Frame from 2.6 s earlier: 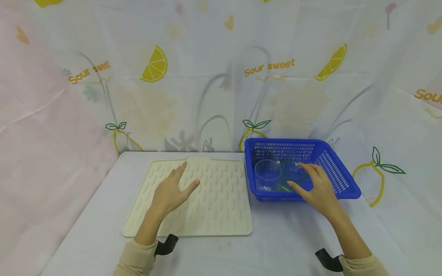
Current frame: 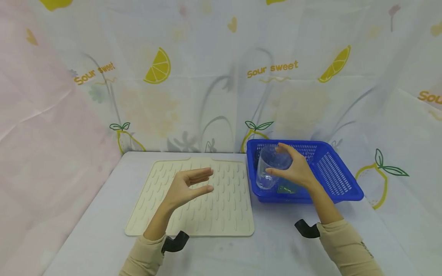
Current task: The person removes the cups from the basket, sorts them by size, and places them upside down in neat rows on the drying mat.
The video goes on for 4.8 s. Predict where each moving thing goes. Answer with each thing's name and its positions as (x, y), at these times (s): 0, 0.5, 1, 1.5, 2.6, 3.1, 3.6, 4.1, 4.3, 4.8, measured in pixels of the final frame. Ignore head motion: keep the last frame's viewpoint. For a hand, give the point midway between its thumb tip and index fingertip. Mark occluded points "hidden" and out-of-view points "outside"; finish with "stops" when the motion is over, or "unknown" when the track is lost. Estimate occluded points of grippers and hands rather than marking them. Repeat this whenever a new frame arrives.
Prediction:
tall clear plastic cup: (271, 167) (264, 169) (253, 175) (245, 181) (235, 180) (237, 178) (237, 179) (249, 177) (250, 176) (248, 173)
left hand: (208, 180) (214, 176) (225, 172) (234, 172) (230, 170) (231, 168) (221, 170) (219, 179) (220, 182) (221, 181)
right hand: (270, 158) (261, 155) (247, 164) (240, 170) (234, 187) (229, 198) (244, 196) (261, 178) (265, 172) (266, 162)

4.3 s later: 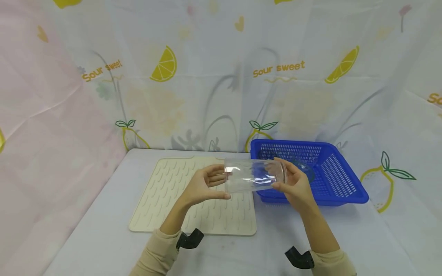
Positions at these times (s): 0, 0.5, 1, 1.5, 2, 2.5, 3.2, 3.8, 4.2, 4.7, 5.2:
tall clear plastic cup: (254, 176) (252, 172) (251, 173) (249, 171) (245, 167) (238, 165) (225, 164) (209, 159) (193, 157) (183, 156) (180, 161)
left hand: (225, 181) (225, 180) (230, 188) (232, 190) (199, 200) (155, 214) (136, 224) stops
right hand: (269, 172) (270, 162) (264, 159) (254, 154) (248, 150) (238, 150) (224, 150) (204, 143) (187, 142) (176, 143) (172, 149)

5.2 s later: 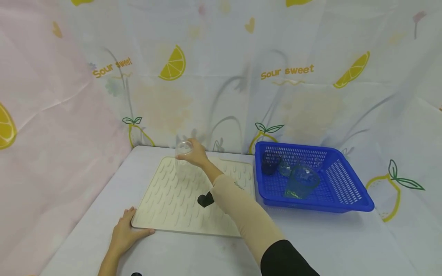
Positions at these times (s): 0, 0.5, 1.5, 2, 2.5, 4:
right hand: (177, 148) (178, 149) (183, 153) (192, 153) (211, 159) (269, 179)

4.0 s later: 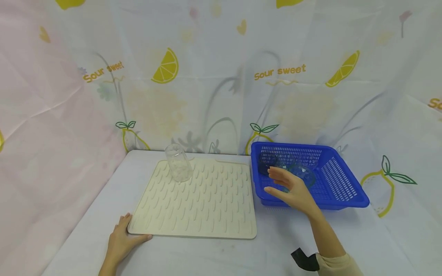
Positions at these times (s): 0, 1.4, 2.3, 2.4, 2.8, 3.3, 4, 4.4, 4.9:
tall green translucent cup: (302, 176) (302, 176) (296, 180) (294, 180) (294, 179) (294, 173) (290, 171) (285, 175) (273, 180)
left hand: (136, 227) (136, 226) (136, 226) (136, 226) (135, 227) (135, 227) (151, 210) (179, 193) (211, 182)
right hand: (265, 179) (314, 180) (297, 178) (296, 177) (293, 175) (295, 165) (290, 161) (284, 165) (270, 172)

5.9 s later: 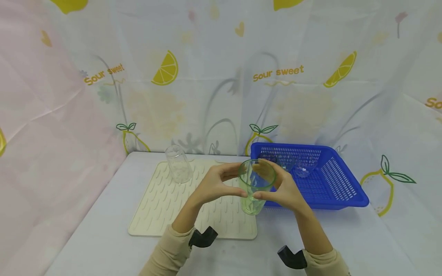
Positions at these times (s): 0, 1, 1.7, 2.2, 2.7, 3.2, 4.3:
tall green translucent cup: (256, 186) (245, 188) (247, 185) (245, 184) (249, 183) (260, 182) (251, 180)
left hand: (243, 179) (245, 182) (245, 178) (239, 177) (232, 177) (232, 184) (223, 191)
right hand: (253, 177) (252, 179) (238, 199) (240, 203) (260, 194) (277, 176) (260, 167)

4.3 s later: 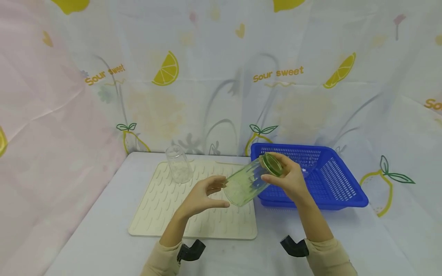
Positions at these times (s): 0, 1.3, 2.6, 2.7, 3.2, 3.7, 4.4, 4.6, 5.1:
tall green translucent cup: (251, 180) (233, 166) (223, 160) (222, 160) (216, 161) (213, 162) stops
left hand: (224, 191) (148, 219) (135, 229) (135, 230) unknown
right hand: (260, 167) (235, 154) (220, 148) (219, 148) (210, 150) (206, 151) (205, 153) stops

